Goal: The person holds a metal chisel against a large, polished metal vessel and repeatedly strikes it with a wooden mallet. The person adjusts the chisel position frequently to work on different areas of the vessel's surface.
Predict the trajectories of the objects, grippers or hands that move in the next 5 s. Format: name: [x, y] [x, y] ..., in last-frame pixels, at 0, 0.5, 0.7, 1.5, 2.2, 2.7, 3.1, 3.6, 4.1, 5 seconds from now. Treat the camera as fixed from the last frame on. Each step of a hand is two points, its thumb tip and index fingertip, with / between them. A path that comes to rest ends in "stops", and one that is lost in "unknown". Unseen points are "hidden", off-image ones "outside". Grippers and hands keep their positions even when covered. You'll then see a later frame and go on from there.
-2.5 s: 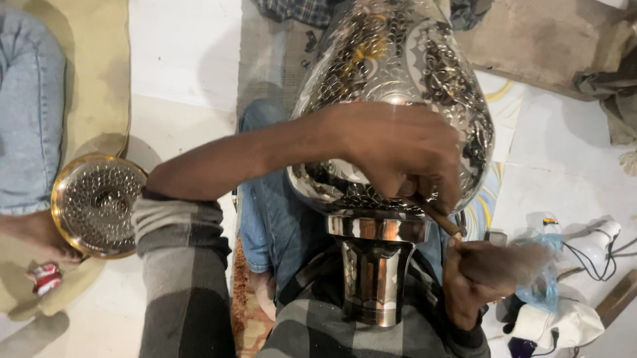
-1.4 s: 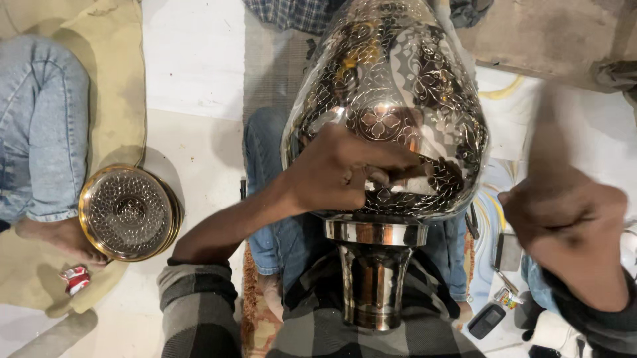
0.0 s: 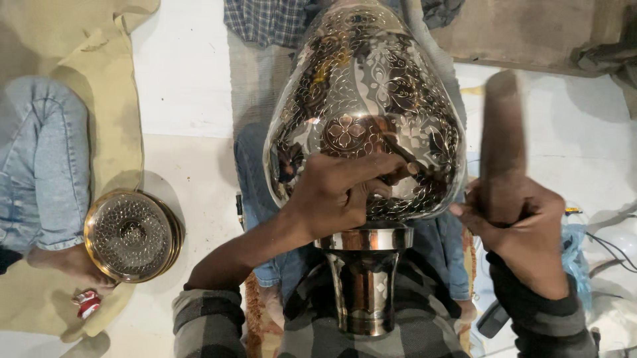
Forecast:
metal chisel: [400, 169] [424, 188] [428, 201] [428, 210] [405, 243] [417, 224] [426, 231] [418, 236] [400, 246] [420, 193]
wooden mallet stick: [503, 147] [532, 194] [567, 223] [487, 222] [477, 295] [474, 273] [474, 246] [462, 266] [458, 306] [505, 214]
left hand: [366, 180]/[399, 158] [366, 197]/[425, 178] [382, 191]/[427, 192] [397, 192]/[432, 197] [387, 223]/[421, 240] [390, 213]/[408, 231] [394, 210]/[432, 225] [392, 214]/[410, 230] [374, 215]/[400, 239] [371, 173]/[432, 188]
right hand: [463, 216]/[475, 204] [501, 246]/[499, 226] [484, 235]/[504, 240] [467, 241]/[483, 251] [440, 239]/[451, 242] [444, 235]/[447, 245] [422, 243]/[434, 243] [432, 237]/[437, 239] [437, 241]/[454, 247] [464, 238]/[476, 226]

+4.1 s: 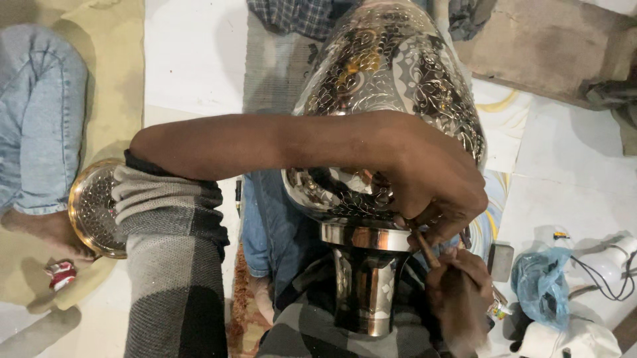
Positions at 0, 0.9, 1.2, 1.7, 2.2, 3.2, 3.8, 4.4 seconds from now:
metal chisel: [424, 248] [452, 198] [448, 194] [409, 166] [359, 185] hidden hidden hidden
wooden mallet stick: [461, 313] [519, 228] [554, 221] [505, 223] [510, 222] [355, 209] [363, 191] [350, 179]
left hand: [401, 215]/[424, 241] [403, 173]/[466, 195] [389, 176]/[458, 184] [383, 157]/[420, 140] [366, 190]/[363, 173] [360, 221]/[362, 209] [360, 212]/[370, 191] [363, 214]/[368, 209]
right hand: [446, 248]/[461, 255] [475, 248]/[489, 238] [495, 240]/[511, 230] [467, 244]/[476, 234] [439, 234]/[450, 233] [480, 217]/[474, 174] [494, 226]/[496, 188] [503, 217]/[509, 181]

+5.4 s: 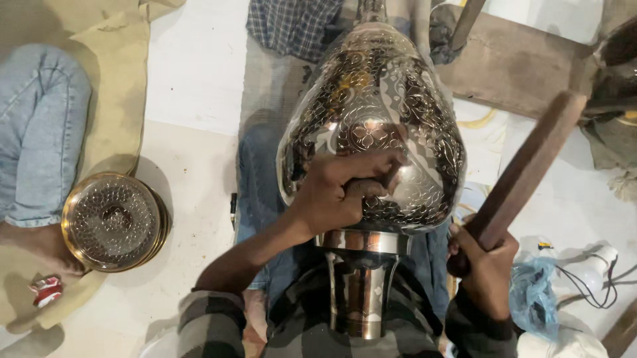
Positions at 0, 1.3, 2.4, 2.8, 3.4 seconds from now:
metal chisel: [390, 177] hidden [411, 213] [349, 175] [252, 186]
wooden mallet stick: [520, 179] [437, 193] [535, 236] [508, 191] [463, 320]
left hand: [374, 179]/[398, 159] [354, 195]/[380, 192] [394, 195]/[424, 210] [347, 158]/[356, 142] [260, 182]/[255, 176]
right hand: [452, 228]/[462, 223] [476, 235]/[490, 222] [460, 260]/[475, 258] [456, 250]/[469, 245] [408, 341]/[386, 309]

